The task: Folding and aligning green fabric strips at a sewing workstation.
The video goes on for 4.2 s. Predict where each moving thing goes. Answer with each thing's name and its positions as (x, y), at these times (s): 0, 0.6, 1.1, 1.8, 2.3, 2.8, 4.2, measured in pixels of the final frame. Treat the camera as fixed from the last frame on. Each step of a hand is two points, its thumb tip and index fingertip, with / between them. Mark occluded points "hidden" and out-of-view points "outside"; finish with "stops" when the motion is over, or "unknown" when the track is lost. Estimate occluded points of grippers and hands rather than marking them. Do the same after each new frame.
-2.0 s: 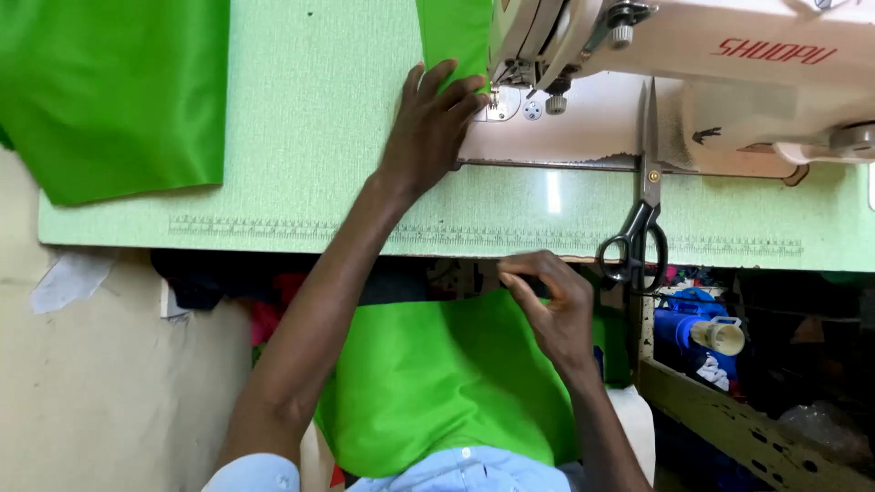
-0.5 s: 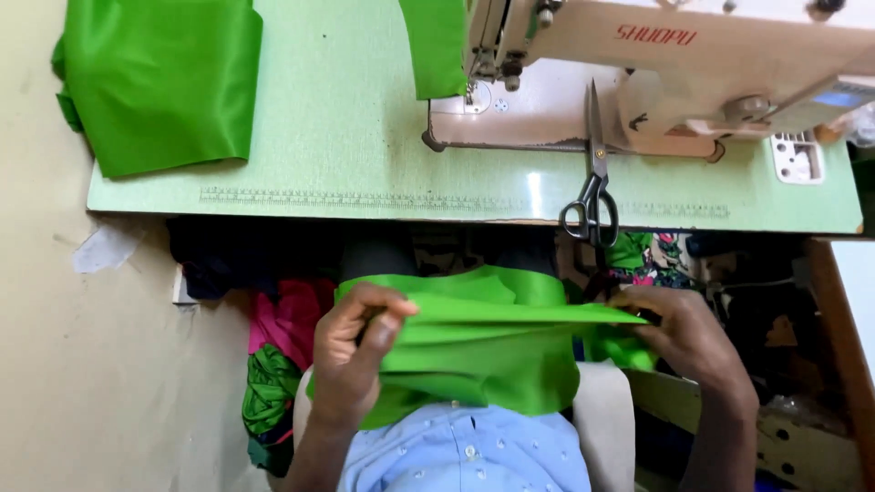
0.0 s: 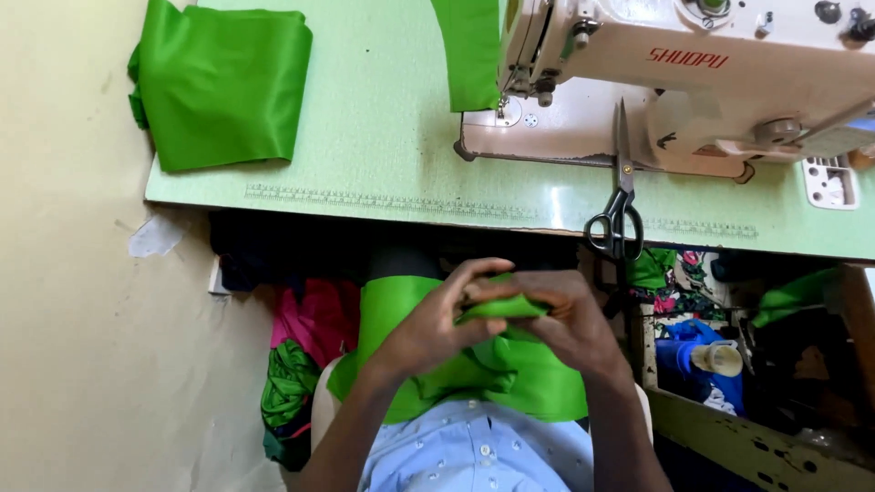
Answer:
green fabric strip: (492, 335) (515, 308) (540, 317) (494, 315) (487, 311) (490, 305) (468, 256)
left hand: (511, 327)/(511, 268) (534, 274)/(548, 242) (486, 289)/(473, 267) (446, 235)/(437, 235) (499, 244)/(498, 236) (483, 233)/(494, 233) (500, 155)/(501, 119)
right hand: (501, 311)/(489, 283) (553, 238)/(563, 237) (687, 285)/(684, 276) (564, 231)/(579, 232) (502, 244)/(507, 241) (525, 243)/(538, 214) (483, 279)/(496, 263)

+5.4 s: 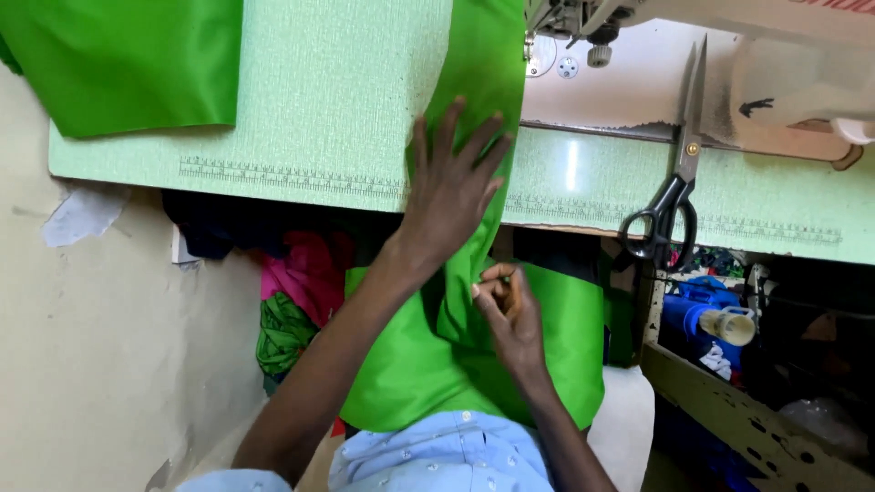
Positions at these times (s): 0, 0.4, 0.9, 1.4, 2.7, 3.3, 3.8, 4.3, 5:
green fabric strip: (472, 171) (473, 286) outside hidden hidden (438, 473) (443, 336) (441, 191) (449, 52)
left hand: (500, 174)/(511, 139) (475, 350)/(459, 320) (392, 345)/(411, 330) (546, 350)/(585, 305) (533, 451)/(534, 430) outside (403, 124)/(388, 73) (501, 163)/(516, 98) (509, 207)/(522, 146)
right hand: (477, 290)/(485, 279) (426, 420)/(423, 410) (486, 370)/(488, 354) (643, 302)/(644, 297) (547, 407)/(597, 361) outside (456, 440)/(443, 436) (454, 396)/(445, 391) (481, 292)/(470, 278)

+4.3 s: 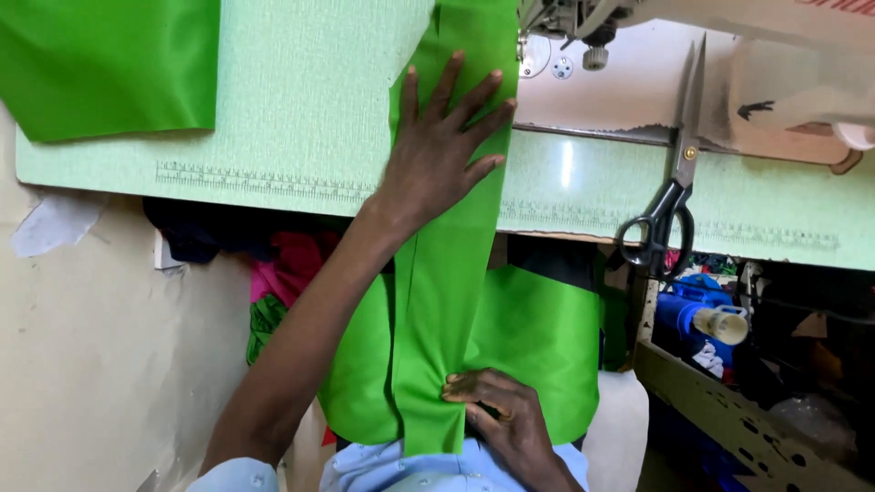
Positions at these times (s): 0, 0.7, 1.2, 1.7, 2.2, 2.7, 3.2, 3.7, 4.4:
green fabric strip: (451, 212) (463, 61) outside outside outside (550, 88) stops
green fabric strip: (513, 342) (513, 342) (513, 342) (513, 342) (513, 342) (467, 357) (505, 400) (659, 318) (465, 253)
left hand: (502, 164)/(519, 97) (510, 210)/(525, 147) (516, 182)/(521, 141) (499, 144)/(519, 120) (501, 66)/(521, 56) (524, 278)/(534, 261) (577, 443)/(606, 419) (358, 19)/outside (436, 112)/(428, 98)
right hand: (454, 405)/(445, 399) (482, 298)/(471, 284) (492, 233)/(487, 224) (499, 169)/(498, 163) (551, 258)/(555, 249) (596, 339)/(598, 334) (577, 418)/(566, 367) outside/(791, 470) (538, 149)/(552, 148)

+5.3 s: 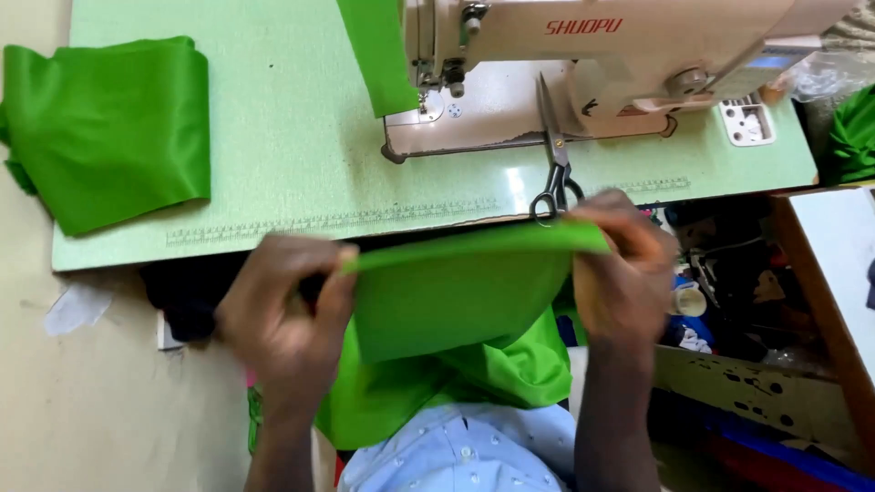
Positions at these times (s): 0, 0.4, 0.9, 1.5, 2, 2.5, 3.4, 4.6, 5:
green fabric strip: (458, 301) (447, 307) (443, 315) (413, 233) (420, 244) (414, 233) (407, 201) (416, 210) (428, 237)
left hand: (347, 261)/(346, 264) (438, 234)/(438, 228) (433, 228)/(434, 227) (374, 114)/(375, 118) (440, 175)/(427, 135) (435, 152)/(425, 116) (425, 197)/(425, 164) (470, 310)/(467, 287) (388, 268)/(386, 261)
right hand: (571, 234)/(576, 225) (446, 235)/(456, 231) (447, 243)/(447, 233) (436, 309)/(464, 315) (434, 288)/(456, 299) (433, 284)/(438, 258) (426, 329)/(438, 327) (465, 300)/(469, 287) (548, 221)/(547, 209)

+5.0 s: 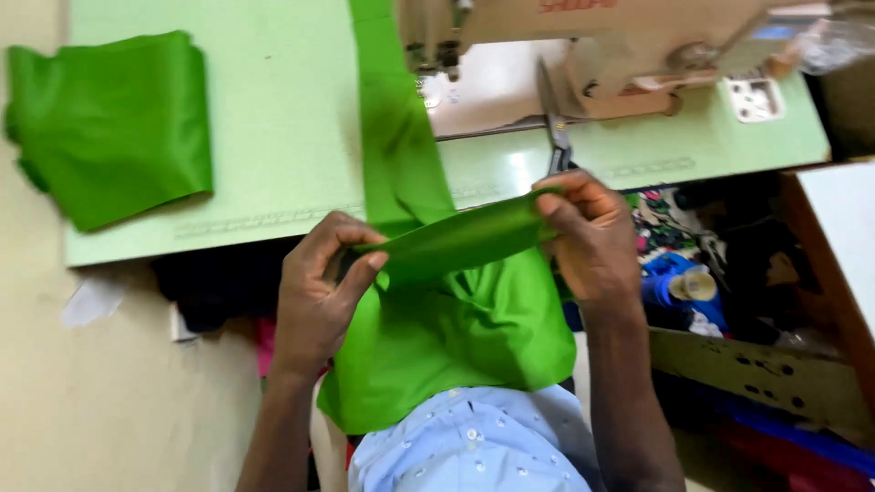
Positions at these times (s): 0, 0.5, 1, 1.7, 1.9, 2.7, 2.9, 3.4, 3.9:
green fabric strip: (424, 219) hidden hidden (286, 296) (367, 279) (376, 184) (364, 171) (342, 138) (334, 76)
left hand: (384, 249)/(383, 243) (412, 251)/(415, 249) (401, 228)/(409, 198) (311, 427)/(315, 407) (410, 459)/(403, 474) (437, 176)/(434, 126) (430, 164)/(436, 130) (432, 175)/(430, 137) (438, 183)/(434, 157)
right hand: (545, 201)/(545, 189) (460, 250)/(458, 237) (416, 231)/(424, 211) (432, 374)/(438, 347) (447, 464)/(426, 458) (430, 392)/(424, 393) (430, 370)/(423, 366) (429, 293)/(420, 297) (427, 247)/(419, 236)

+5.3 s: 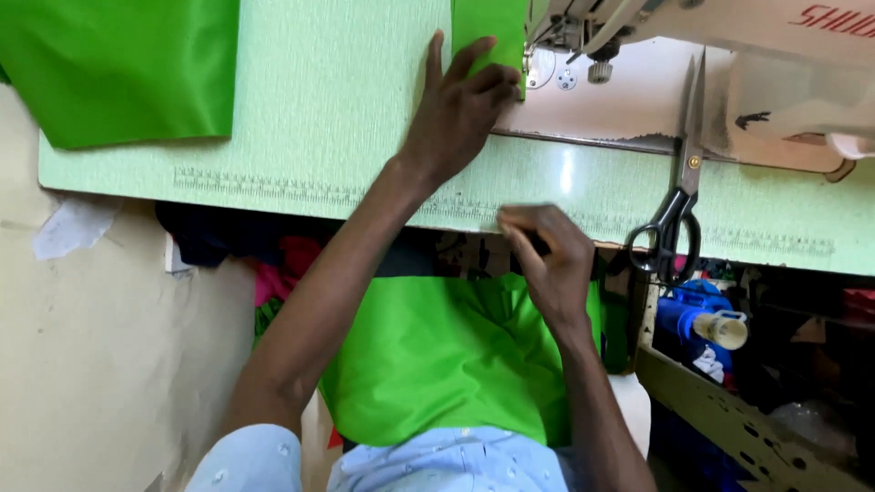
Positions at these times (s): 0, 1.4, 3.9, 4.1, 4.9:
green fabric strip: (488, 30) outside stops
green fabric strip: (444, 358) (529, 452) outside outside (507, 415)
left hand: (508, 101)/(516, 99) (572, 385)/(530, 391) unknown
right hand: (502, 224)/(500, 218) (665, 437)/(665, 430) outside outside (524, 331)/(539, 330)

